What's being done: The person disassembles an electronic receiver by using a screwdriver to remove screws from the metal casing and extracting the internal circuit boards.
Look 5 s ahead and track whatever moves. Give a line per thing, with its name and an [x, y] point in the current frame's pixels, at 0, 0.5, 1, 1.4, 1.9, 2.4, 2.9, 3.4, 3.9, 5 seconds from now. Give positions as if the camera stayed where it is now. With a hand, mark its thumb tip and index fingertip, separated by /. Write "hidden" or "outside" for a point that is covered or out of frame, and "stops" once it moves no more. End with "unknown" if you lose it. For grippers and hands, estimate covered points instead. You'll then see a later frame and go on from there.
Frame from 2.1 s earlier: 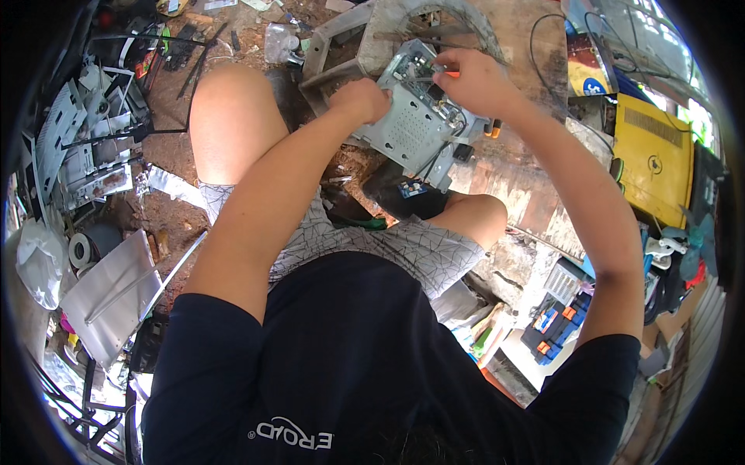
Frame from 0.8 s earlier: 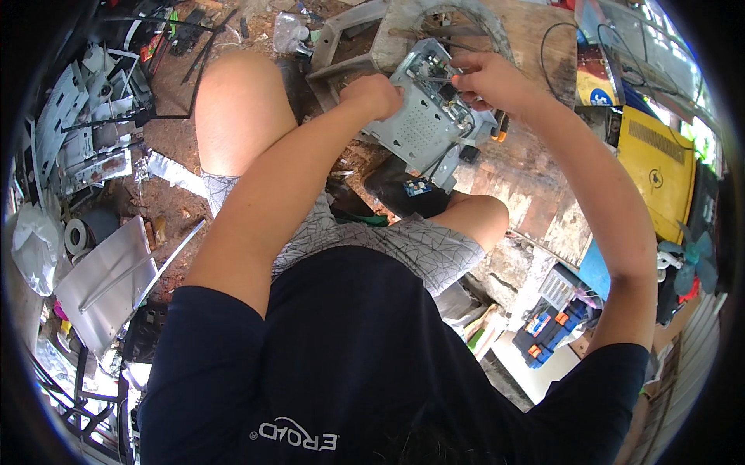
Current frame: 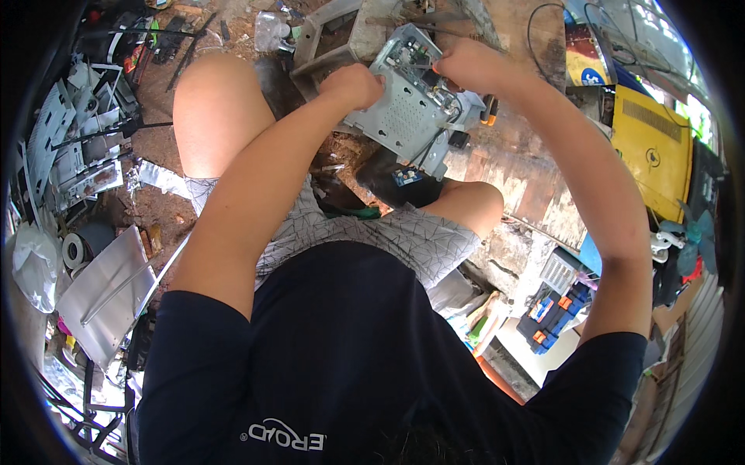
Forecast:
grey metal receiver casing: [406, 100] [407, 101] [404, 103] [401, 105] [400, 105] [401, 107] [396, 100] [365, 79] [337, 62] [487, 134]
orange-handled screwdriver: [439, 67] [441, 63] [431, 67] [436, 62] [441, 66] [454, 104] [524, 247] [426, 263] [436, 229] [433, 227]
circuit board with connectors: [418, 65] [415, 67] [410, 65] [409, 62] [410, 61] [418, 67] [415, 69] [384, 41] [358, 21] hidden
left hand: [383, 79]/[359, 87] [382, 80]/[358, 87] [381, 79]/[358, 92] [381, 79]/[356, 87] [379, 81]/[355, 86] [376, 78]/[350, 68] [373, 50]/[375, 45] [355, 38]/[353, 26] [291, 4]/outside [476, 124]/[496, 96]
right hand: [443, 80]/[443, 76] [442, 68]/[434, 56] [433, 73]/[426, 56] [436, 71]/[431, 45] [440, 72]/[440, 43] [464, 115]/[458, 98] [522, 250]/[527, 243] [429, 262]/[427, 260] [436, 225]/[431, 229] [432, 246]/[430, 249]

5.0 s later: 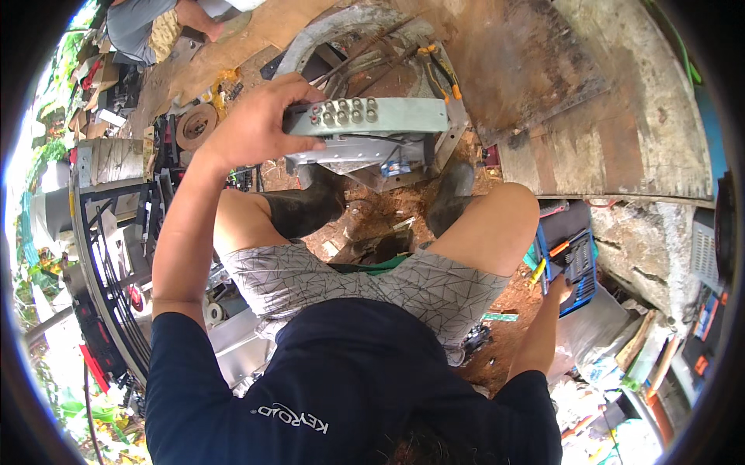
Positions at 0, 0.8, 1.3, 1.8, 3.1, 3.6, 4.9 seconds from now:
grey metal receiver casing: [367, 130] [360, 152] [355, 149] [353, 160] [360, 157] [359, 151] [357, 150]
blue and black screwdriver: hidden [500, 219] [336, 150] [345, 158] [339, 151] [355, 144] [289, 135]
left hand: [317, 143]/[318, 101] [334, 170]/[332, 133] [338, 160]/[335, 137] [336, 172]/[339, 143] [345, 177]/[338, 149] [340, 166]/[337, 144] [336, 156]/[340, 146]
right hand: [562, 272]/[565, 276] [546, 243]/[515, 208] [361, 153]/[340, 133] [381, 174]/[349, 149] [330, 170]/[358, 170] [359, 169]/[374, 155] [318, 152]/[263, 112]

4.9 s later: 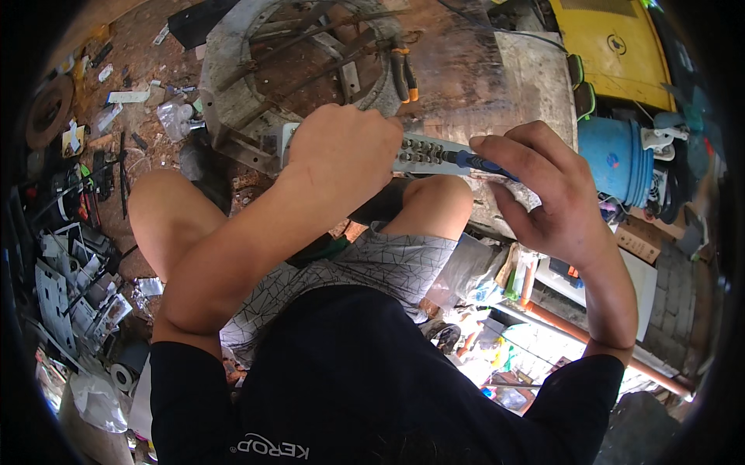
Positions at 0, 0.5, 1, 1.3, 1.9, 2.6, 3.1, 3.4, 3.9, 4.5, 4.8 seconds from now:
grey metal receiver casing: [410, 155] [411, 153] [412, 153] [413, 154] [413, 153] [415, 153] [415, 153] [414, 152] [423, 150] [409, 139] [394, 133]
blue and black screwdriver: [480, 163] [465, 159] [470, 160] [473, 158] [476, 154] [479, 157] [474, 157] [475, 156] [482, 155] [493, 136] [523, 121]
left hand: [375, 156]/[373, 144] [375, 168]/[377, 141] [377, 169]/[375, 140] [378, 170]/[375, 140] [378, 157]/[377, 144] [380, 169]/[378, 143] [378, 167]/[379, 140] [380, 164]/[377, 139] [384, 156]/[389, 134] [392, 139]/[399, 118] [378, 141]/[393, 111]
right hand: [497, 183]/[481, 136] [510, 187]/[481, 138] [507, 189]/[484, 139] [507, 180]/[488, 129] [497, 177]/[479, 127] [512, 184]/[489, 129] [502, 181]/[481, 132] [508, 179]/[485, 134] [513, 175]/[496, 131] [507, 146]/[493, 108] [527, 137]/[533, 109]

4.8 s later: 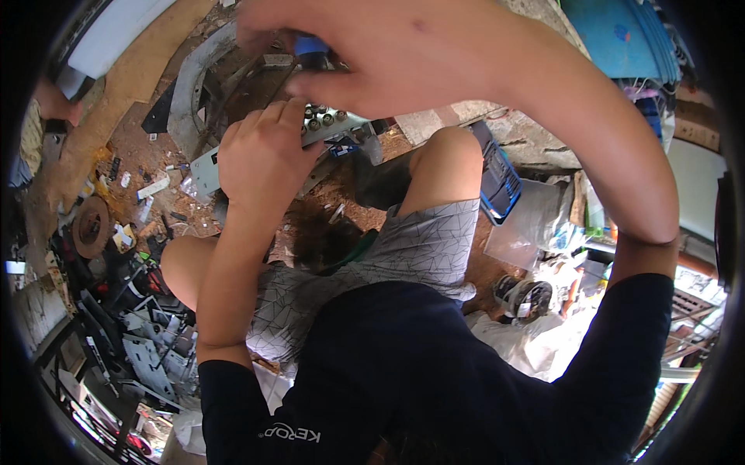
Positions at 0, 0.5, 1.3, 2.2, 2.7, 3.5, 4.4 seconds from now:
grey metal receiver casing: [317, 126] [325, 135] [314, 130] [358, 215] [341, 275] [397, 276] [389, 277]
blue and black screwdriver: [309, 49] [365, 48] [423, 54] [633, 98] [564, 57] [558, 196] [531, 162]
circuit board with connectors: hidden hidden hidden [357, 185] [300, 213] [399, 272] [394, 272]
left hand: [309, 140]/[297, 109] [299, 135]/[285, 115] [290, 124]/[280, 90] [303, 166]/[314, 93] [342, 191]/[334, 128] [338, 260]/[365, 212] [336, 256]/[365, 215]
right hand: [333, 57]/[316, 25] [371, 71]/[337, 44] [462, 51]/[452, 38] unknown

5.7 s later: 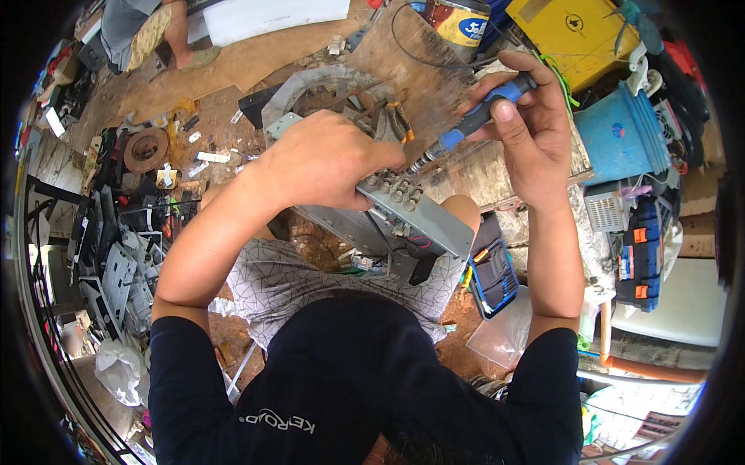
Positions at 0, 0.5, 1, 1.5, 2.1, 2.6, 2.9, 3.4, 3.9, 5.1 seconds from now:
grey metal receiver casing: [378, 216] [377, 217] [380, 218] [381, 217] [380, 217] [378, 216] [370, 209] [375, 158] [371, 171] [317, 167]
blue and black screwdriver: [468, 124] [458, 122] [438, 118] [441, 119] [447, 117] [447, 119] [505, 97] [565, 220] hidden hidden
circuit board with connectors: [388, 219] [387, 219] [388, 220] [389, 219] [388, 218] [387, 216] [344, 177] [305, 143] [287, 173] [326, 163]
left hand: [358, 195]/[387, 163] [359, 196]/[384, 164] [359, 198]/[372, 166] [359, 195]/[374, 165] [360, 194]/[379, 165] [362, 192]/[381, 164] [358, 182]/[382, 152] [314, 118]/[302, 118] [298, 141]/[292, 146] [300, 149]/[298, 161]
right hand: [499, 103]/[499, 53] [474, 101]/[483, 51] [455, 94]/[442, 35] [469, 98]/[450, 38] [478, 93]/[452, 42] [478, 94]/[467, 43] [559, 82]/[558, 46] [568, 235]/[566, 233] [478, 266]/[475, 267] [337, 161]/[336, 151]

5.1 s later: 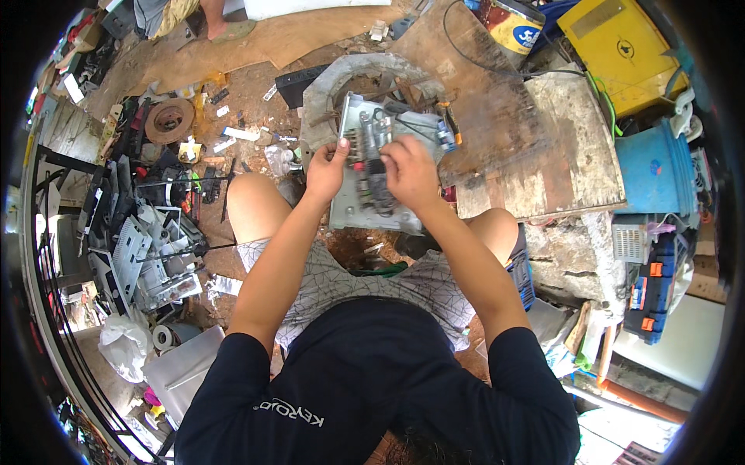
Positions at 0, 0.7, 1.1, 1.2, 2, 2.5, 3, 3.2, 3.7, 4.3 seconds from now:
grey metal receiver casing: [375, 169] [434, 174] [466, 225] [466, 225] [304, 93] [160, 259] [102, 238] [92, 219] stops
circuit board with connectors: [375, 160] [578, 262] [468, 356] [449, 363] hidden hidden hidden hidden hidden hidden
left hand: [346, 140]/[340, 151] [310, 125]/[314, 127] [320, 123]/[325, 125] [319, 122]/[322, 124] [255, 90]/[269, 93] [185, 257]/[188, 262] [95, 249]/[109, 250] [137, 174]/[149, 172] [359, 139]/[354, 113] [350, 131]/[340, 113]
right hand: [387, 159]/[387, 149] [598, 265]/[602, 259] [478, 357]/[481, 356] [459, 364]/[463, 363] [475, 294]/[477, 288] [474, 263]/[469, 263] [482, 279]/[471, 278] [460, 296]/[463, 293] [540, 234]/[549, 226] [520, 208]/[503, 191]

